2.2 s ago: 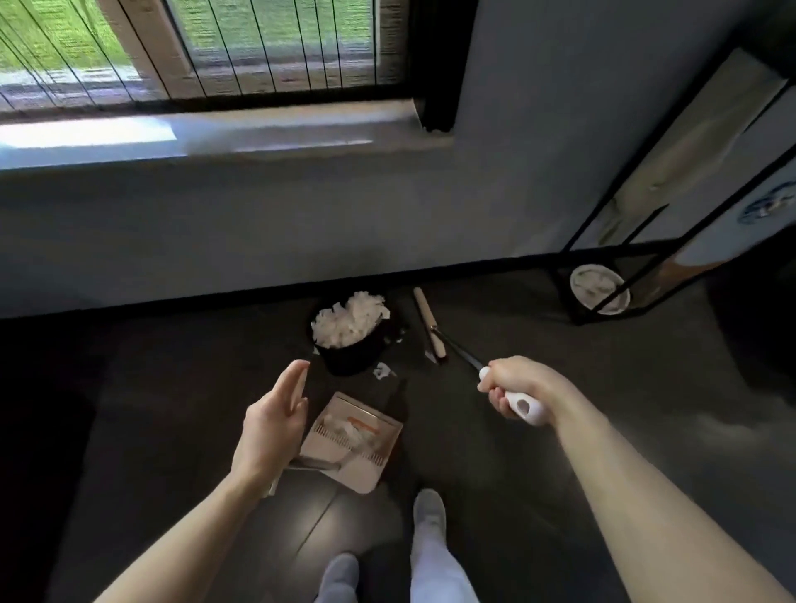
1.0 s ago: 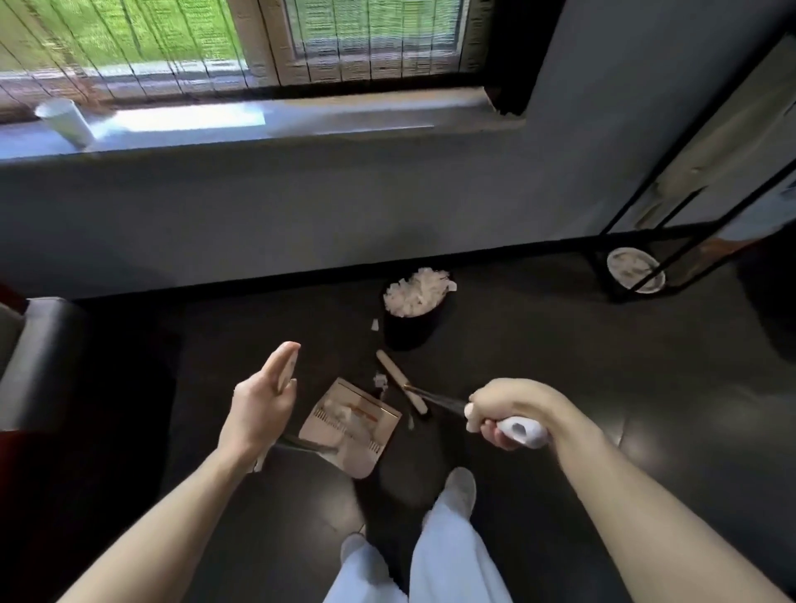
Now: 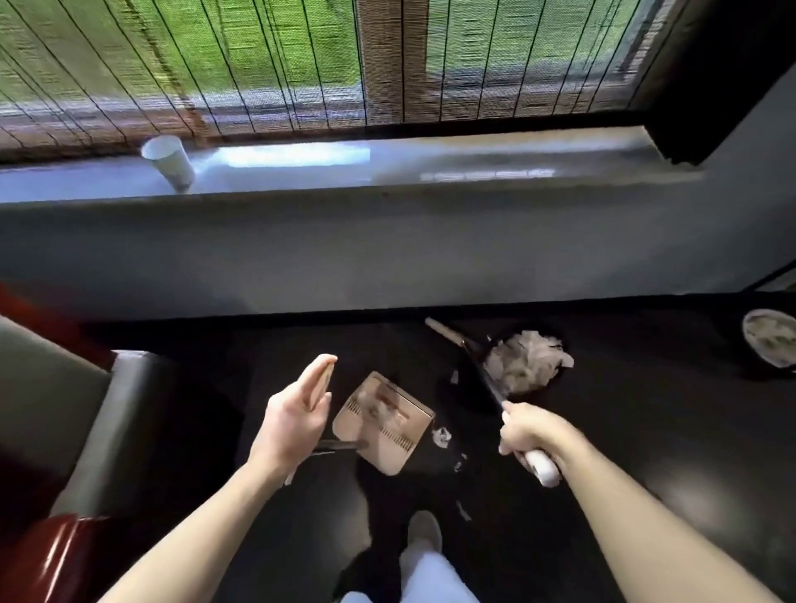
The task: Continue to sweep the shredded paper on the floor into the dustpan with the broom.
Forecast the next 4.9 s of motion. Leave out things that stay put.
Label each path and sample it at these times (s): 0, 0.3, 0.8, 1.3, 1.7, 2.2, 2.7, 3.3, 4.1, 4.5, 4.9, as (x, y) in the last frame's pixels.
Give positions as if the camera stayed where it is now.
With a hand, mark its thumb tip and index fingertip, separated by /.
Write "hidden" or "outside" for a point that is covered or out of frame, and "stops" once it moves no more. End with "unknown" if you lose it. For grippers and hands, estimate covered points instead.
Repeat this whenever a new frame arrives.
broom with white handle: (488, 383) (454, 417) (441, 382) (464, 329) (457, 280) (422, 302) (457, 282) (411, 325) (339, 481) (320, 598) (355, 579)
beige long-handled dustpan: (381, 423) (359, 442) (321, 450) (363, 325) (368, 268) (371, 260) (371, 256) (363, 281) (243, 455) (185, 552) (223, 555)
shredded white paper scraps: (382, 412) (365, 435) (323, 440) (366, 322) (372, 265) (376, 259) (376, 253) (370, 281) (250, 451) (194, 547) (227, 547)
left hand: (326, 399)/(330, 354) (311, 405)/(319, 361) (285, 379)/(297, 340) (344, 278)/(358, 246) (365, 241)/(389, 215) (377, 222)/(404, 205) (374, 225)/(397, 206) (364, 241)/(387, 221) (222, 377)/(247, 347) (182, 458)/(213, 425) (214, 480)/(245, 447)
right hand: (501, 438)/(499, 410) (491, 460)/(477, 427) (468, 415)/(471, 406) (466, 368)/(467, 359) (442, 309)/(459, 307) (396, 318)/(420, 321) (421, 304)/(457, 307) (394, 353)/(426, 348) (329, 536)/(341, 515) outside outside

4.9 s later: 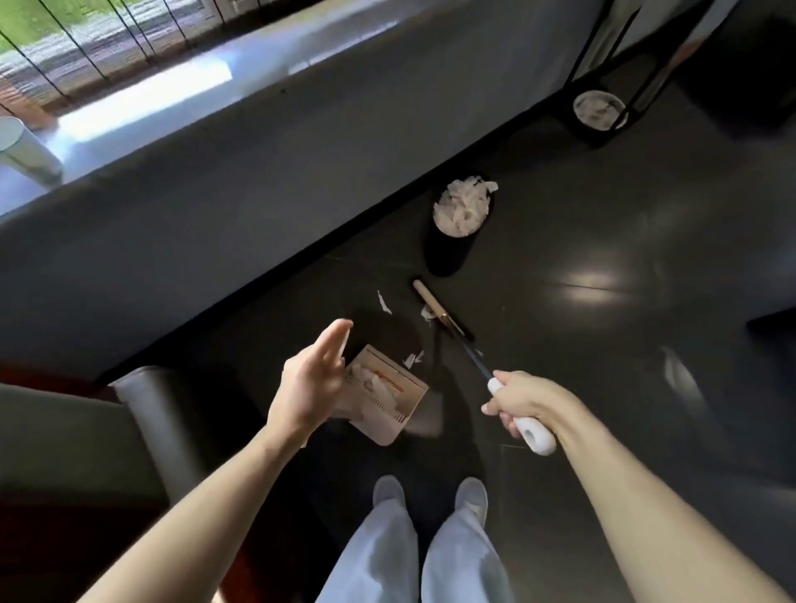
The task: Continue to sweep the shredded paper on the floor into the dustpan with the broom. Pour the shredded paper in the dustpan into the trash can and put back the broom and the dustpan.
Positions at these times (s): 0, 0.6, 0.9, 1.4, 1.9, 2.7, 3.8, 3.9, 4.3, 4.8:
broom with white handle: (473, 356) (508, 398) (561, 389) (520, 416) (425, 326) (411, 351) (562, 319) (586, 307) (777, 250) outside
beige long-handled dustpan: (381, 395) (399, 397) (426, 415) (438, 426) (352, 414) (343, 393) (415, 295) (432, 271) (561, 159) (591, 165)
shredded white paper scraps: (379, 389) (407, 387) (426, 403) (438, 404) (351, 402) (343, 384) (419, 280) (437, 254) (564, 148) (611, 186)
left hand: (332, 360)/(340, 319) (355, 343)/(363, 304) (385, 369)/(402, 334) (400, 360)/(409, 324) (299, 373)/(290, 331) (285, 357)/(277, 318) (308, 284)/(292, 226) (314, 254)/(300, 188) (489, 160)/(561, 63) (612, 282)/(670, 249)
right hand: (490, 407)/(491, 373) (567, 454)/(550, 416) (601, 444)/(592, 405) (585, 454)/(561, 419) (463, 360)/(450, 338) (470, 387)/(450, 352) (602, 418)/(601, 402) (614, 421)/(595, 381) outside/(795, 338) outside

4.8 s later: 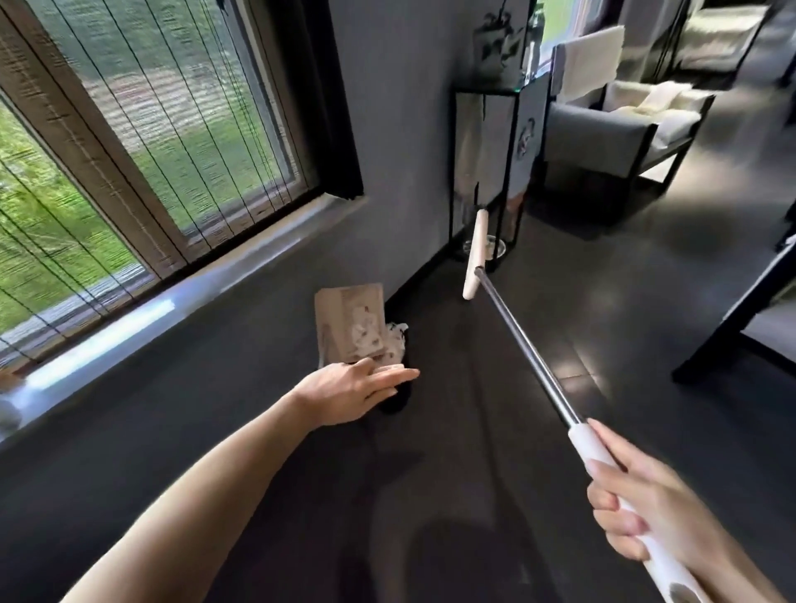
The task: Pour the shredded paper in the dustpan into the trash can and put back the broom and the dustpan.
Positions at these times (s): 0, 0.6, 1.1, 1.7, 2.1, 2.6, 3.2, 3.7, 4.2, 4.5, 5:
broom with white handle: (532, 358) (545, 377) (527, 393) (516, 413) (508, 408) (509, 423) (506, 431) (464, 462) (360, 506) (319, 433) (322, 333)
beige long-handled dustpan: (348, 326) (382, 312) (382, 293) (392, 327) (385, 287) (389, 341) (391, 347) (286, 415) (255, 571) (256, 497) (261, 379)
shredded white paper scraps: (366, 333) (396, 334) (395, 333) hidden hidden hidden hidden hidden hidden hidden hidden
left hand: (394, 389)/(418, 359) (421, 431)/(411, 380) (389, 463)/(400, 403) (426, 494)/(425, 436) (408, 468)/(395, 405) (425, 465)/(420, 399) (405, 485)/(411, 421) (191, 307)/(175, 296) (199, 465)/(181, 426) (205, 443)/(183, 407) (233, 365)/(222, 337)
right hand: (580, 467)/(577, 408) (587, 497)/(587, 432) (563, 504)/(561, 447) (547, 524)/(548, 464) (537, 509)/(540, 453) (528, 515)/(534, 464) (530, 525)/(537, 470) (478, 519)/(487, 482) (376, 545)/(388, 531) (336, 459)/(349, 452) (333, 343)/(349, 338)

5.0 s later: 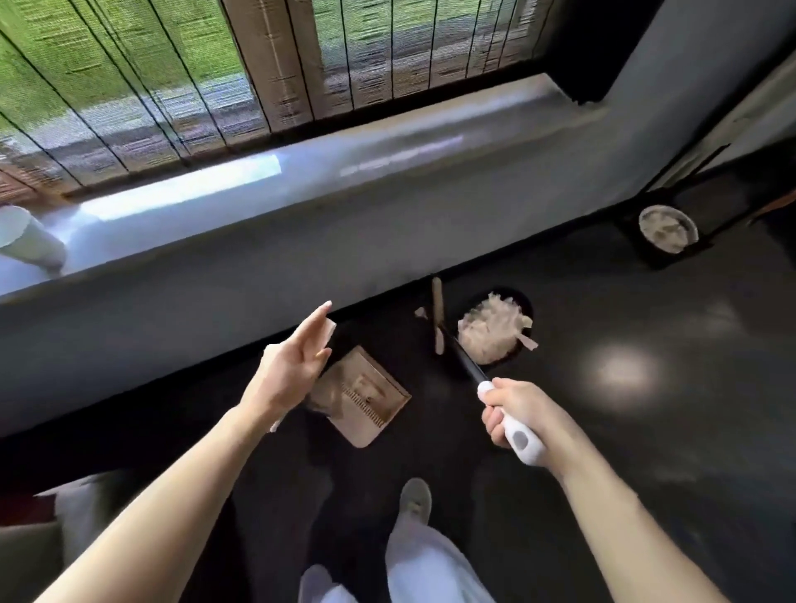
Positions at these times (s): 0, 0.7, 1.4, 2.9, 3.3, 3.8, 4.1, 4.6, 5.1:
broom with white handle: (468, 363) (397, 299) (402, 261) (361, 324) (398, 349) (512, 527) outside outside outside
beige long-handled dustpan: (359, 397) (323, 296) (319, 281) (313, 294) (341, 314) (311, 427) (295, 486) (436, 460) (492, 600)
left hand: (328, 351)/(327, 301) (314, 258)/(320, 211) (320, 240)/(336, 203) (318, 233)/(335, 201) (317, 251)/(336, 216) (265, 344)/(294, 300) (257, 376)/(316, 327) (387, 526)/(489, 541) outside
right hand: (482, 400)/(503, 393) (404, 331)/(404, 322) (407, 291)/(405, 277) (378, 353)/(388, 346) (404, 406)/(420, 387) outside outside outside outside

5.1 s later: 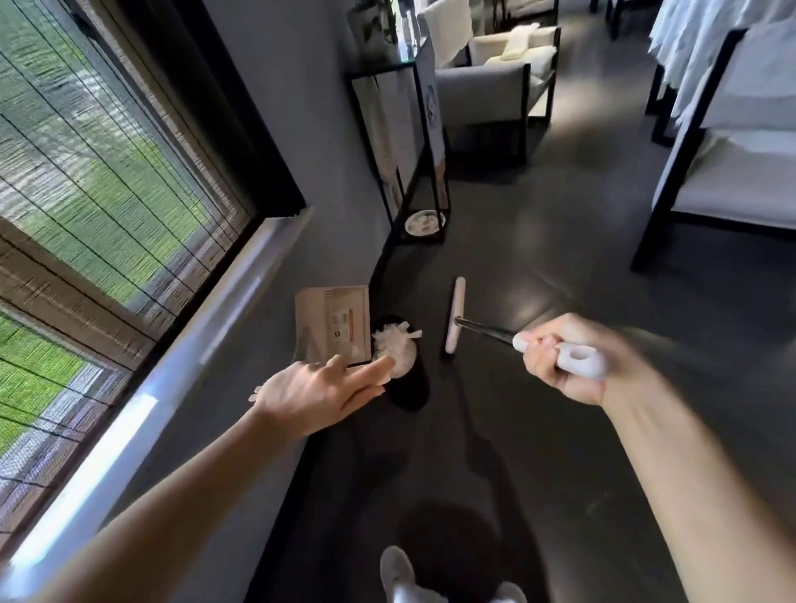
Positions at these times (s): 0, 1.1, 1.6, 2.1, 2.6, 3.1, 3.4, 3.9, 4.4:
broom with white handle: (490, 331) (519, 351) (482, 340) (415, 309) (336, 365) (277, 335) (269, 322) (246, 310) (231, 321)
beige long-handled dustpan: (332, 326) (391, 317) (336, 356) (311, 487) (262, 436) (264, 393) (264, 364) (264, 354) (249, 358)
left hand: (382, 386)/(388, 358) (409, 434)/(391, 383) (290, 254)/(279, 200) (200, 328)/(203, 310) (210, 372)/(226, 359) (236, 355)/(242, 340) (239, 341)/(249, 331) (239, 334)/(246, 325) (227, 337)/(225, 323)
right hand: (523, 338)/(529, 330) (539, 361)/(547, 351) (511, 335)/(504, 336) (379, 234)/(398, 231) (311, 307)/(310, 279) (255, 305)/(248, 281) (240, 302)/(236, 289) (216, 293)/(216, 278) (210, 312)/(209, 304)

